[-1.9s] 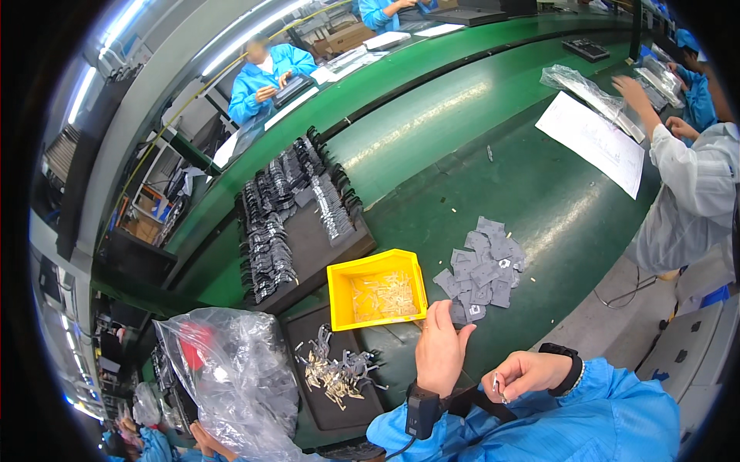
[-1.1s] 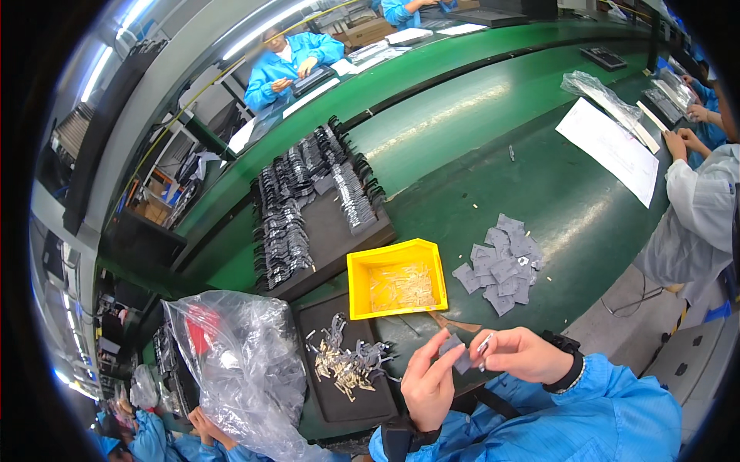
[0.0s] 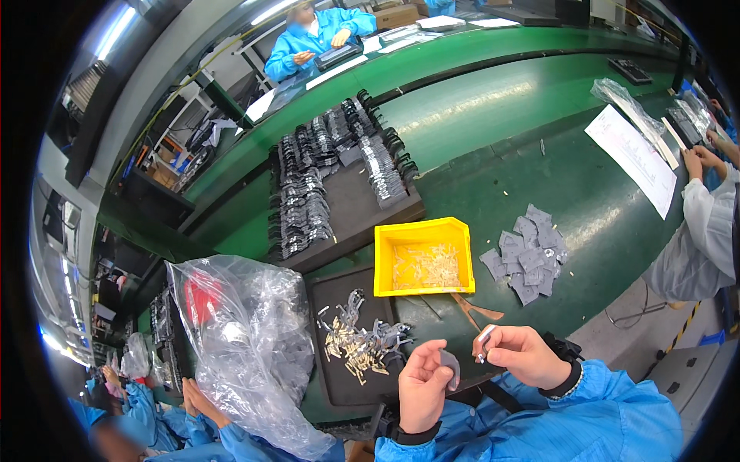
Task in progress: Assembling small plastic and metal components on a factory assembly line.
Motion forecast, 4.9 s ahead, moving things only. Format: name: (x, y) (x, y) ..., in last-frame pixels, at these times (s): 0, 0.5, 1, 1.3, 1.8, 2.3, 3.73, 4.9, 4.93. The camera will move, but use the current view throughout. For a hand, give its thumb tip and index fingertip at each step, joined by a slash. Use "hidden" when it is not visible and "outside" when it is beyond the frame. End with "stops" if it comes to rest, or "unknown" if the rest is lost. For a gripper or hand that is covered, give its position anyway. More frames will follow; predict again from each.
short black cord with metal ends: (483, 340) (468, 346) (466, 350) (465, 351) (464, 351) (465, 352) (472, 350) (463, 350) (463, 350)
left hand: (448, 367)/(438, 337) (450, 366)/(448, 349) (451, 362)/(447, 352) (452, 364)/(447, 353) (453, 365)/(448, 354) (452, 365)/(447, 354) (459, 368)/(451, 359) (442, 355)/(443, 341) (443, 353)/(444, 340)
right hand: (488, 356)/(488, 356) (474, 361)/(473, 366) (469, 369)/(467, 373) (468, 369)/(466, 372) (467, 368)/(465, 371) (466, 368)/(466, 371) (468, 370)/(475, 373) (469, 368)/(471, 357) (470, 367)/(472, 355)

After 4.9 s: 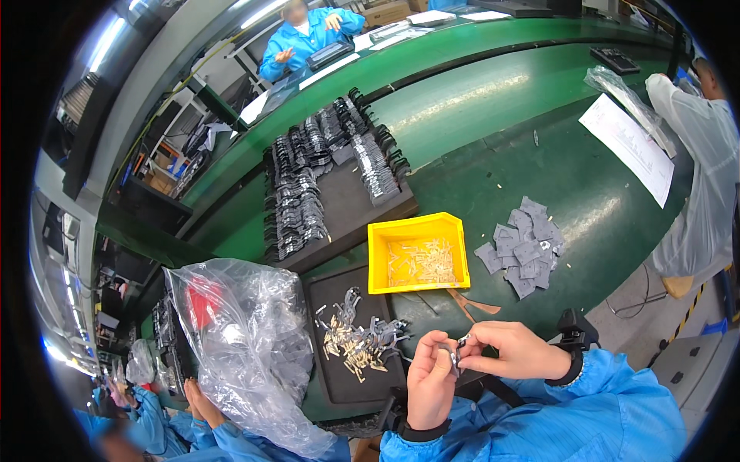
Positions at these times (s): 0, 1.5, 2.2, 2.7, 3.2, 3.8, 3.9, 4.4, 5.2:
gray fabric square: (449, 353) (445, 353) (441, 358) stops
short black cord with metal ends: (460, 345) (430, 369) (431, 378) (430, 381) stops
left hand: (440, 349)/(441, 335) (454, 356)/(452, 336) (455, 355)/(452, 341) (457, 361)/(451, 354) (459, 361)/(453, 355) (462, 365)/(455, 358) (461, 365)/(455, 359) (460, 364)/(454, 358) (454, 365)/(446, 358)
right hand: (467, 363)/(469, 351) (471, 356)/(473, 345) (467, 359)/(467, 349) (465, 368)/(464, 360) (469, 372)/(465, 361) (470, 372)/(471, 365) stops

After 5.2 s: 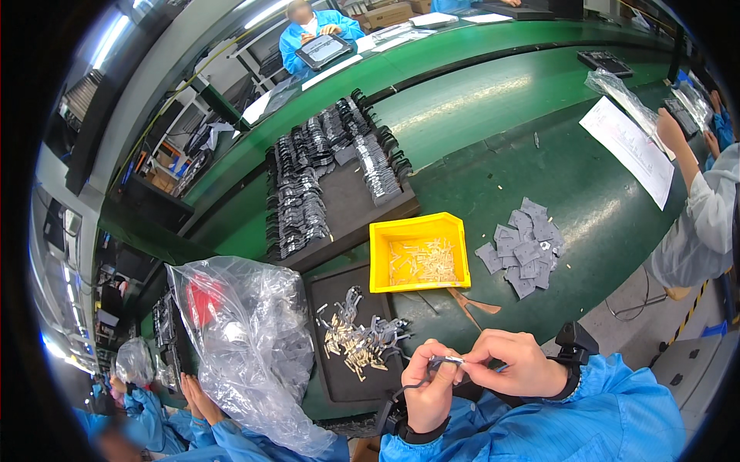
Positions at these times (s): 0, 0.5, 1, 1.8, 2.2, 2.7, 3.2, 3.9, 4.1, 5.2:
gray fabric square: (443, 362) (449, 353) (462, 353) (489, 396) (351, 138) (350, 157) stops
short black cord with metal ends: (425, 377) (427, 369) (438, 358) (484, 355) hidden hidden hidden hidden hidden hidden
left hand: (454, 362)/(446, 356) (458, 360)/(453, 346) (454, 351)/(455, 341) (484, 365)/(516, 365) (487, 368)/(487, 362) (495, 377)/(494, 370) (469, 393)/(471, 385) (366, 358)/(357, 359) (357, 368)/(348, 370) (364, 375)/(362, 376)
right hand: (468, 371)/(468, 365) (475, 361)/(468, 354) (471, 352)/(473, 343) (504, 382)/(490, 385) (365, 138)/(362, 135) (355, 152)/(349, 152) (392, 189)/(390, 181) (453, 379)/(452, 375) (454, 380)/(454, 376) (451, 381)/(446, 371)

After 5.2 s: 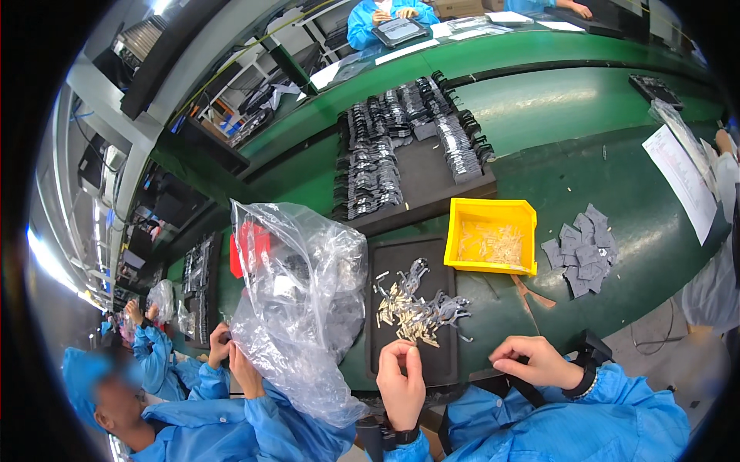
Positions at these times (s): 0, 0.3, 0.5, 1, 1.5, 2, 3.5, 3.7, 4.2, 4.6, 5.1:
short black cord with metal ends: hidden (483, 328) (499, 323) (502, 317) (502, 308) (492, 301) (499, 296) (498, 300) (497, 306) (480, 293) (492, 306)
left hand: (411, 349)/(409, 351) (469, 347)/(472, 344) (483, 340)/(483, 325) (494, 322)/(494, 315) (498, 318)/(494, 308) (480, 301)/(485, 294) (492, 308)/(492, 300) (498, 312)/(495, 303) (492, 316)/(494, 308) (479, 308)/(480, 295) (488, 312)/(476, 293)
right hand: (496, 368)/(492, 357) (500, 336)/(489, 321) (512, 321)/(505, 325) (512, 324)/(513, 315) (512, 314)/(512, 305) (520, 280)/(523, 272) (513, 301)/(513, 292) (511, 306)/(512, 296) (509, 312)/(510, 304) (527, 240)/(526, 237) (507, 311)/(506, 301)

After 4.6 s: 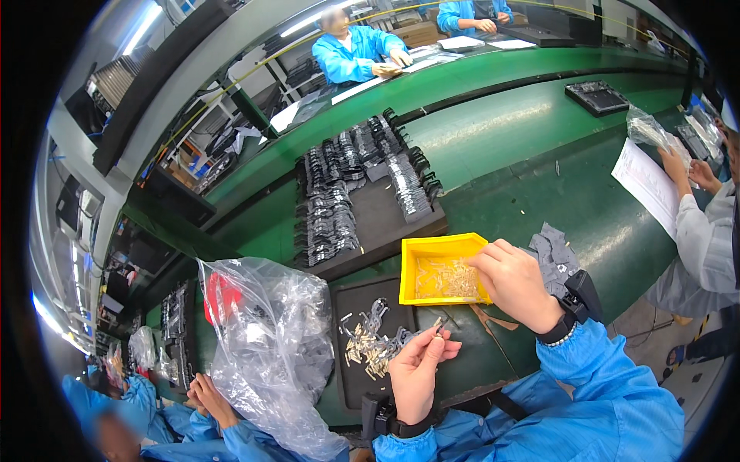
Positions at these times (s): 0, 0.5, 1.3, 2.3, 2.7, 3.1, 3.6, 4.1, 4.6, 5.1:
short black cord with metal ends: (439, 326) (451, 337) (443, 328) (441, 338) (439, 336) (437, 336) (448, 331) (469, 352) (519, 372) (547, 385)
left hand: (440, 340)/(440, 327) (449, 343)/(435, 326) (441, 343)/(438, 324) (431, 347)/(432, 327) (441, 346)/(416, 320) (443, 343)/(438, 334) (446, 338)/(427, 316) (465, 346)/(453, 318) (521, 367)/(509, 325) (540, 319)/(532, 302)
right hand: (480, 269)/(479, 267) (465, 341)/(462, 332) (472, 300)/(473, 294) (474, 279)/(477, 276) (456, 334)/(457, 327) (450, 342)/(458, 334) (461, 283)/(461, 272) (487, 360)/(479, 359) (520, 390)/(512, 393) (552, 397)/(553, 400)

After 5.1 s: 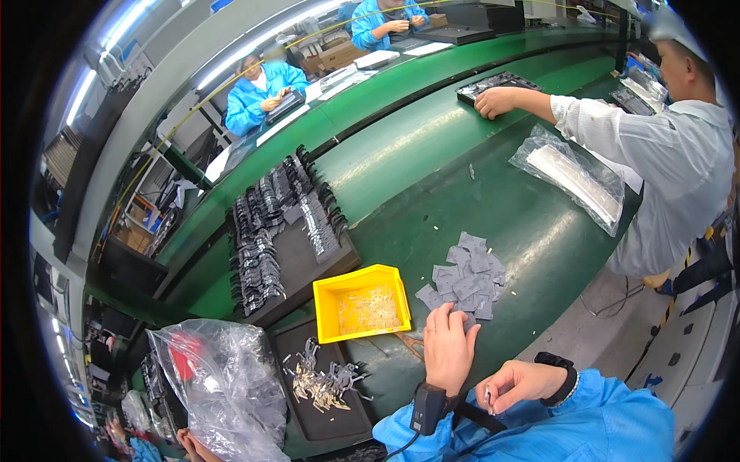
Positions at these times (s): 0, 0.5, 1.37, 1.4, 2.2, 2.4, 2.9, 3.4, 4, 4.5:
short black cord with metal ends: (488, 398) (473, 356) (426, 368) (426, 369) (420, 381) stops
gray fabric square: (465, 320) (436, 365) (406, 392) (406, 393) (401, 394) stops
left hand: (476, 330)/(462, 316) (448, 366)/(434, 352) (412, 392)/(398, 374) (412, 392)/(399, 376) (407, 394)/(404, 386) stops
right hand: (496, 410)/(498, 412) (477, 368)/(480, 373) (430, 383)/(426, 385) (428, 385)/(425, 387) (421, 396)/(417, 397) (422, 397)/(418, 398) (421, 398)/(417, 399) (422, 399)/(419, 399) stops

